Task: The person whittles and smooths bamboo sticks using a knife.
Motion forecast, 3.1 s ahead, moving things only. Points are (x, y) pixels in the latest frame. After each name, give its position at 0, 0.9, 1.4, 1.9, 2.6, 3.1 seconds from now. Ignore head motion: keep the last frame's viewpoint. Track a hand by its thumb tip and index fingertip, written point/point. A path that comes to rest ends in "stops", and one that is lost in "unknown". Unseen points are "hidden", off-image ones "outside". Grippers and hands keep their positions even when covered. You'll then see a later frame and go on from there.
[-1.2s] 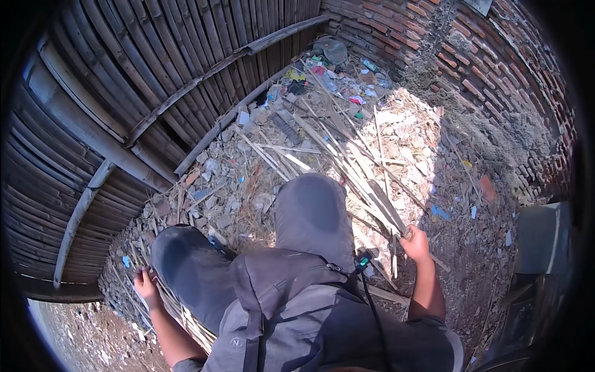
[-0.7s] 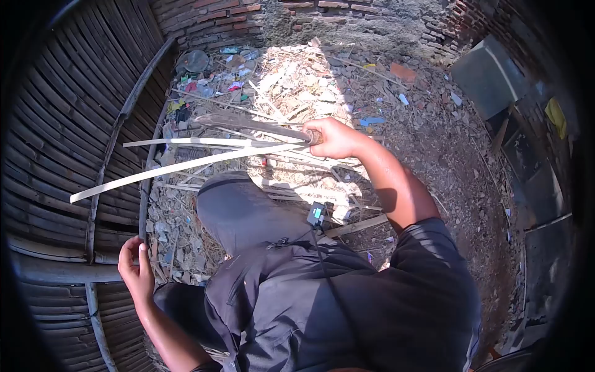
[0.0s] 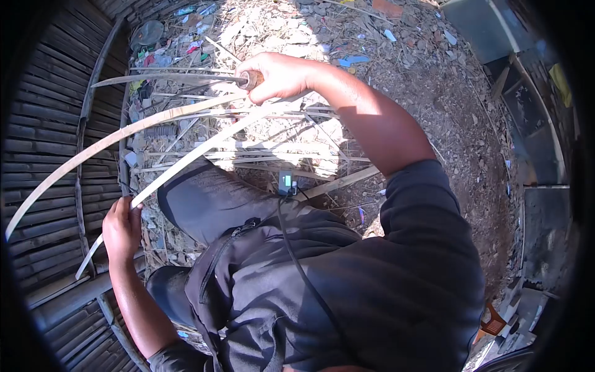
long machete knife: (181, 76) (99, 167) (104, 204) (107, 210) (98, 164) (98, 192)
pale thin bamboo strip: (181, 164) (109, 228) (139, 282) (138, 286) (131, 272) (120, 256)
left hand: (136, 204)/(130, 205) (115, 251)/(122, 257) (126, 265)/(133, 267) (120, 266)/(126, 265) (121, 255)/(128, 259) (119, 255)/(127, 260)
right hand: (252, 106)/(240, 92) (139, 169)/(140, 151) (126, 201)/(122, 188) (127, 204)/(123, 194) (126, 174)/(124, 163) (126, 194)/(122, 178)

